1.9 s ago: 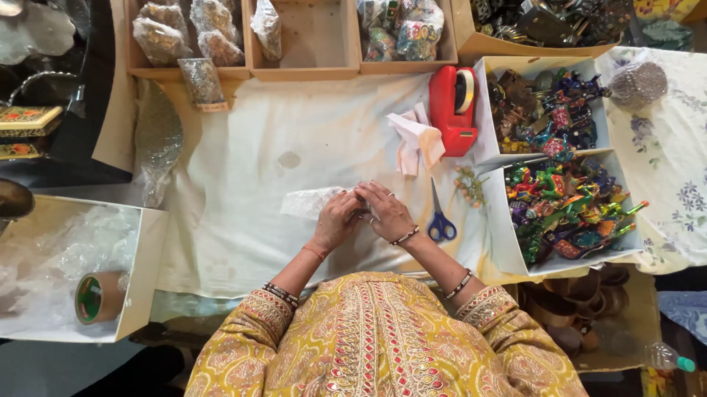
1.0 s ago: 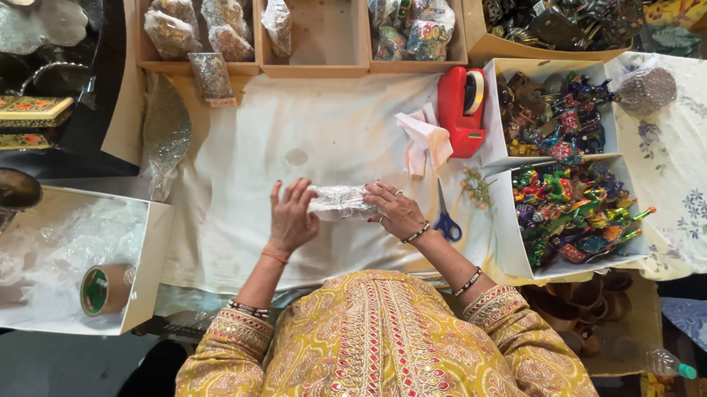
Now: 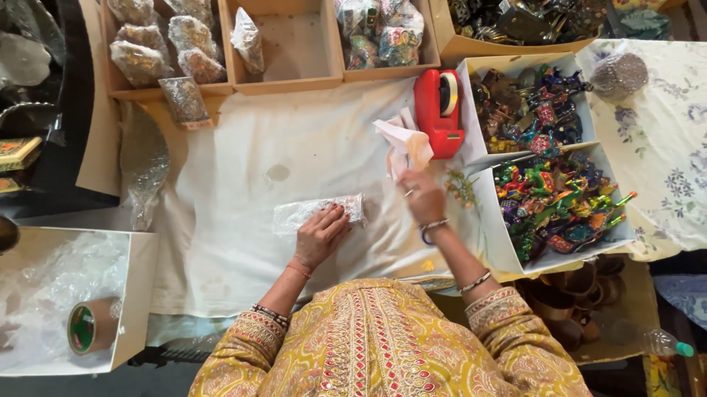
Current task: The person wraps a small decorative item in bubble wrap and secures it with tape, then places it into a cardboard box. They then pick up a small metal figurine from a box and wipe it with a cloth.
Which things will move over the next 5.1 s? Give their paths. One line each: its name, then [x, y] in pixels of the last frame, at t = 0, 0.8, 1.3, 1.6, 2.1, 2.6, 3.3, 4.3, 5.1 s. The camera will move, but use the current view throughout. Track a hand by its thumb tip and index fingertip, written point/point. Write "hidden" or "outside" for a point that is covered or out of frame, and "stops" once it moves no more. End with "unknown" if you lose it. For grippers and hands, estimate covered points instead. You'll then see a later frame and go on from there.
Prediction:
bubble-wrapped decorative item: [320, 214] [320, 211] [318, 194] [309, 170] [308, 170] [307, 171] [306, 172] stops
left hand: [346, 227]/[346, 217] [340, 222]/[345, 212] [341, 200]/[344, 189] [334, 175]/[334, 169] [331, 179]/[335, 166] [330, 178]/[334, 166] [329, 181]/[334, 167] [327, 183]/[332, 169] [325, 186]/[331, 170]
right hand: [404, 184]/[403, 176] [451, 122]/[453, 127] [454, 123]/[453, 128] [455, 121]/[455, 126] [456, 138]/[457, 140] [452, 139]/[453, 146] [344, 164]/[346, 162] [343, 169]/[357, 166] [339, 190]/[331, 156]

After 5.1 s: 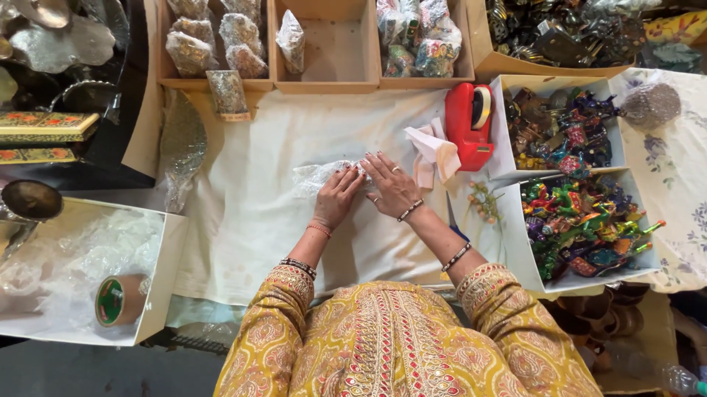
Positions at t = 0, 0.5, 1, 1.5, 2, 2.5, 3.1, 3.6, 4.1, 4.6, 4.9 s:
bubble-wrapped decorative item: [335, 175] [346, 181] [360, 184] stops
left hand: [355, 188]/[362, 173] [351, 202]/[360, 186] [347, 199]/[345, 183] [375, 200]/[380, 185] [372, 199]/[378, 187] stops
right hand: [369, 192]/[365, 159] [388, 185]/[375, 167] [402, 184]/[385, 167] [403, 185]/[387, 167] [460, 162]/[461, 153] [482, 137]/[486, 140] [489, 140]/[488, 143] [481, 154]/[480, 158] [484, 158]/[489, 160] [399, 184]/[398, 185] [378, 183]/[383, 186]

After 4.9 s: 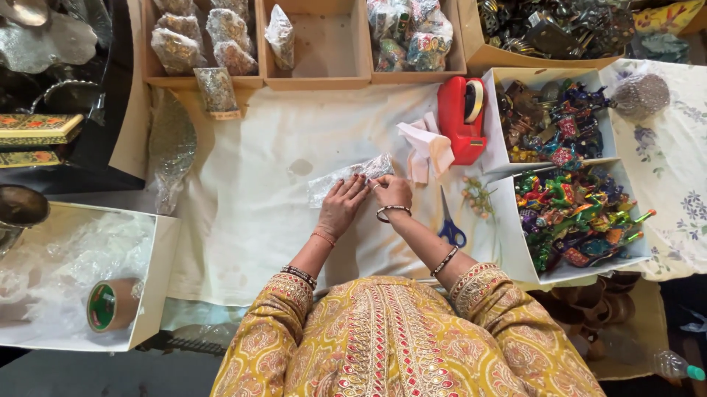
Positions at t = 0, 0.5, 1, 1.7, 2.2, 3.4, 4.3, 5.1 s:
bubble-wrapped decorative item: [350, 180] [350, 180] [350, 180] [352, 181] [351, 183] [351, 190] [380, 193] [385, 209]
left hand: [359, 198]/[367, 184] [362, 198]/[364, 182] [361, 197]/[367, 183] [360, 199]/[367, 185] [350, 235]/[350, 220] [356, 189]/[339, 193] [380, 186]/[381, 180] [377, 199]/[385, 190]
right hand: [370, 181]/[375, 184] [370, 182]/[376, 188] [372, 186]/[384, 194] [389, 189]/[382, 154] [390, 180]/[380, 158] [372, 208]/[379, 199] [388, 188]/[383, 176] [399, 197]/[392, 186]

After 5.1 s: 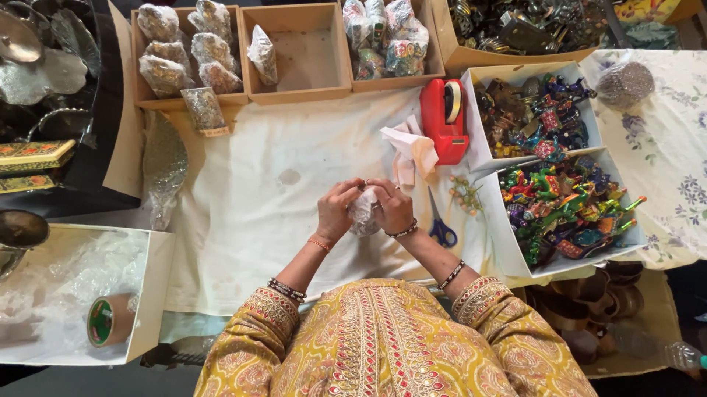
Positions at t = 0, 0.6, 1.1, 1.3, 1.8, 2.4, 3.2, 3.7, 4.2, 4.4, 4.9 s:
bubble-wrapped decorative item: [365, 210] [362, 209] [363, 206] [363, 205] [363, 203] [365, 205] [359, 202] [356, 199] [354, 199] [354, 198] [352, 205]
left hand: [357, 200]/[363, 191] [349, 214]/[364, 199] [361, 207]/[364, 196] [362, 207]/[362, 192] [363, 207]/[349, 207] [359, 207]/[357, 207] [352, 213]/[354, 205] [353, 213]/[349, 203] [350, 210]/[347, 196] [348, 212]/[347, 201] [346, 208]/[340, 207]
right hand: [377, 197]/[369, 186] [381, 209]/[368, 190] [372, 200]/[366, 188] [376, 205]/[369, 188] [372, 207]/[377, 189] [372, 210]/[385, 197] [362, 216]/[366, 198] [362, 207]/[359, 203] [358, 205]/[354, 202] [356, 208]/[353, 204] [365, 206]/[356, 196]

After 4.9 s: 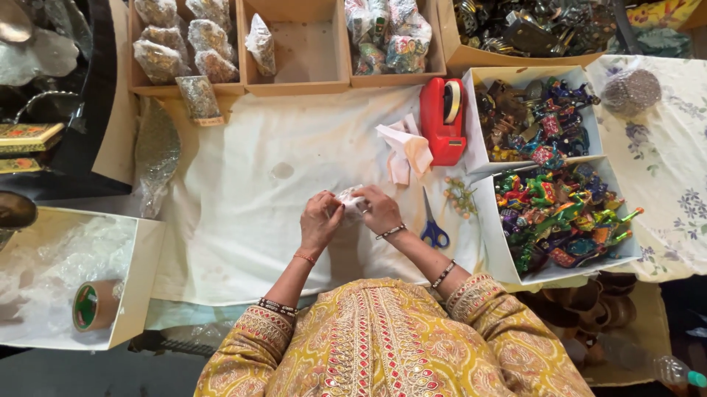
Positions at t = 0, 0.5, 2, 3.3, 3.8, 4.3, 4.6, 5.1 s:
right hand: [362, 206]/[353, 195] [353, 208]/[343, 202] [459, 133]/[461, 136] [450, 158]/[453, 160] [345, 201]/[348, 204] [343, 204]/[350, 199] stops

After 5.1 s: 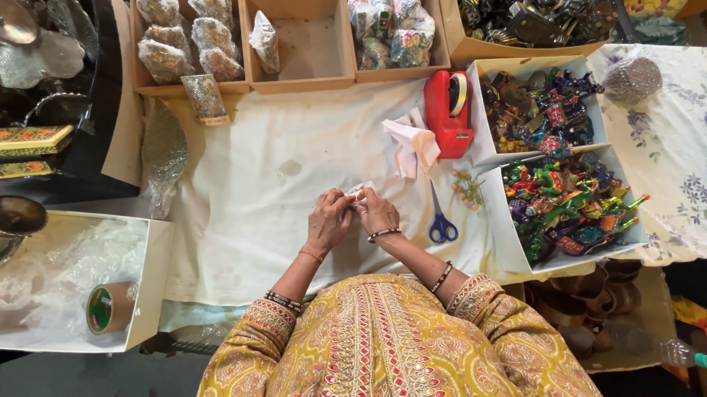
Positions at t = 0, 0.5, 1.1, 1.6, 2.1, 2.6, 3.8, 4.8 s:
bubble-wrapped decorative item: [357, 196] [357, 197] [362, 200] [362, 199] [356, 191] [349, 188] [301, 165] [295, 168]
left hand: [349, 211]/[353, 199] [349, 213]/[352, 198] [357, 226]/[352, 194] [357, 226]/[355, 194] [352, 209]/[347, 185] [347, 203]/[337, 184] [296, 168]/[298, 175] [304, 169]/[297, 182]
right hand: [356, 206]/[362, 196] [357, 209]/[362, 197] [394, 211]/[396, 205] [390, 212]/[392, 211] [391, 214]/[391, 215] [388, 216]/[387, 218] [393, 212]/[395, 209] [360, 208]/[357, 189]

